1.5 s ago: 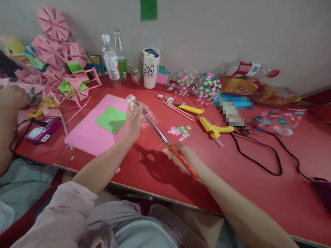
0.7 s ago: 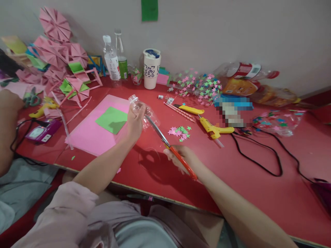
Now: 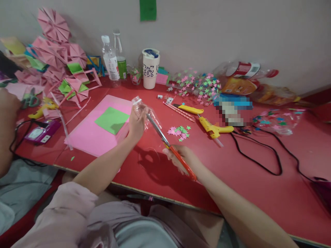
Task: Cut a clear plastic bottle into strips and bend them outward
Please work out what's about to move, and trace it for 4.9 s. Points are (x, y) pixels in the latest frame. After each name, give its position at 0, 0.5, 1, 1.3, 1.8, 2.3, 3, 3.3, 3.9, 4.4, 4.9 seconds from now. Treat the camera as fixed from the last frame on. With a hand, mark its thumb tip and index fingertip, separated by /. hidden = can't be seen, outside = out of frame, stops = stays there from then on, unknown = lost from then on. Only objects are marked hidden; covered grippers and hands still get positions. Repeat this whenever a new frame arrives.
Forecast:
clear plastic bottle top: (145, 115) (147, 117) (148, 118) (148, 118) (148, 118) (149, 119) (144, 113) (147, 112) (153, 117) (150, 117) (135, 109)
red and yellow handled scissors: (169, 145) (169, 144) (170, 143) (170, 142) (171, 142) (172, 141) (170, 143) (174, 136) (174, 135) (173, 136) (169, 146)
left hand: (147, 105)/(144, 107) (149, 110)/(146, 108) (150, 112)/(147, 107) (150, 113)/(148, 109) (150, 115)/(148, 108) (152, 116)/(149, 111) (148, 107)/(144, 104) (151, 114)/(145, 104) (149, 110)/(153, 108) (151, 110)/(151, 109) (137, 100)/(135, 103)
right hand: (159, 149)/(171, 159) (160, 146)/(172, 158) (161, 146)/(172, 157) (161, 145)/(172, 156) (161, 144)/(171, 156) (161, 145)/(173, 155) (161, 146)/(169, 157) (165, 138)/(171, 150) (165, 136)/(171, 149) (165, 137)/(171, 150) (160, 154)/(175, 160)

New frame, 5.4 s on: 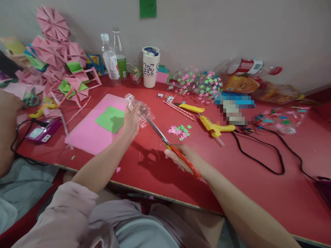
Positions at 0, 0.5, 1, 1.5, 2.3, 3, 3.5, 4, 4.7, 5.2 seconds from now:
clear plastic bottle top: (140, 111) (141, 111) (140, 110) (141, 111) (143, 111) (145, 113) (147, 115) (148, 115) (149, 115) (150, 117)
left hand: (141, 100)/(139, 103) (142, 101)/(140, 105) (140, 100)/(139, 104) (141, 100)/(139, 103) (144, 101)/(141, 103) (148, 104)/(145, 105) (151, 108)/(147, 107) (152, 110)/(148, 106) (153, 112)/(149, 107) (155, 114)/(151, 110)
right hand: (160, 150)/(169, 159) (159, 149)/(170, 159) (161, 148)/(171, 158) (160, 147)/(171, 158) (160, 147)/(172, 158) (160, 145)/(173, 157) (162, 142)/(172, 155) stops

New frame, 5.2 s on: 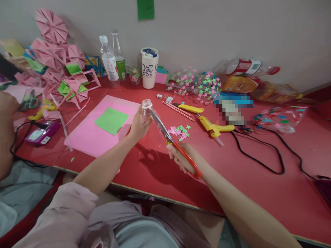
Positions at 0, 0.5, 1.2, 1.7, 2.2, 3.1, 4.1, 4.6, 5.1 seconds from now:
clear plastic bottle top: (149, 118) (149, 118) (151, 117) (164, 129) (163, 130) (162, 130) (163, 130) (139, 111) (138, 110)
red and yellow handled scissors: (171, 141) (170, 140) (173, 136) (181, 133) (177, 134) (178, 135) (176, 137) (171, 142) (168, 145)
left hand: (154, 115)/(150, 110) (153, 113)/(149, 110) (151, 112)/(152, 107) (162, 133)/(170, 121) (163, 127)/(167, 122) (156, 124)/(168, 122) (165, 125)/(165, 125) (140, 102)/(138, 105) (138, 99)/(136, 104)
right hand: (162, 143)/(172, 156) (162, 142)/(170, 157) (164, 138)/(172, 149) (173, 139)/(179, 144) (173, 141)/(182, 145) (173, 140)/(182, 144) (170, 140)/(181, 145) (161, 150)/(175, 153) (158, 153)/(173, 159)

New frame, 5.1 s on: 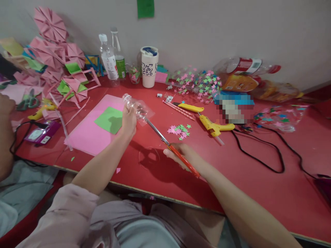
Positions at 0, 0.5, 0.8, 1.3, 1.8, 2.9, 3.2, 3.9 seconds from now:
clear plastic bottle top: (138, 110) (140, 110) (140, 110) (138, 109) (140, 110) (145, 113) stops
left hand: (138, 98)/(136, 103) (140, 100)/(138, 105) (140, 99)/(138, 104) (138, 99)/(137, 102) (139, 101)/(137, 102) (145, 106)/(145, 105) (144, 105)/(144, 106) (148, 106)/(146, 107)
right hand: (159, 152)/(173, 158) (159, 151)/(171, 158) (160, 148)/(171, 158) (159, 148)/(172, 158) (158, 148)/(171, 158) (159, 146)/(171, 157) stops

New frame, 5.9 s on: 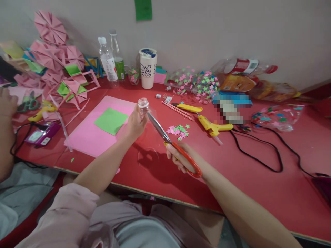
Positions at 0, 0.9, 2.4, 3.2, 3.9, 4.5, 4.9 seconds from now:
clear plastic bottle top: hidden (146, 117) (148, 117) (147, 118) (157, 122) (162, 128) (162, 128)
red and yellow handled scissors: (168, 140) (168, 139) (168, 138) (167, 139) (180, 132) (178, 134) (177, 134)
right hand: (162, 142)/(170, 157) (163, 140)/(168, 157) (163, 140)/(170, 155) (164, 140)/(167, 158) (166, 136)/(176, 142) (174, 140)/(182, 143) (170, 139)/(181, 144)

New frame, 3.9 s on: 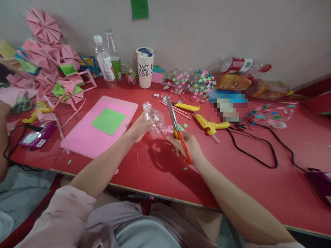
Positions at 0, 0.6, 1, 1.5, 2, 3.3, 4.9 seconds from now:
clear plastic bottle top: (155, 121) (160, 127) (160, 127) (134, 108) (139, 108) (141, 110) (145, 111)
red and yellow handled scissors: (177, 131) (176, 134) (175, 134) (168, 140) stops
left hand: (159, 118)/(157, 114) (155, 119)/(165, 121) (153, 116)/(164, 119) (121, 93)/(137, 96) (124, 93)/(141, 95) (129, 94)/(144, 96) (135, 96)/(146, 103)
right hand: (164, 135)/(174, 141) (172, 139)/(180, 142) (168, 138)/(179, 143) (160, 149)/(174, 152) (159, 150)/(173, 154) (160, 146)/(169, 156) (159, 145)/(171, 156)

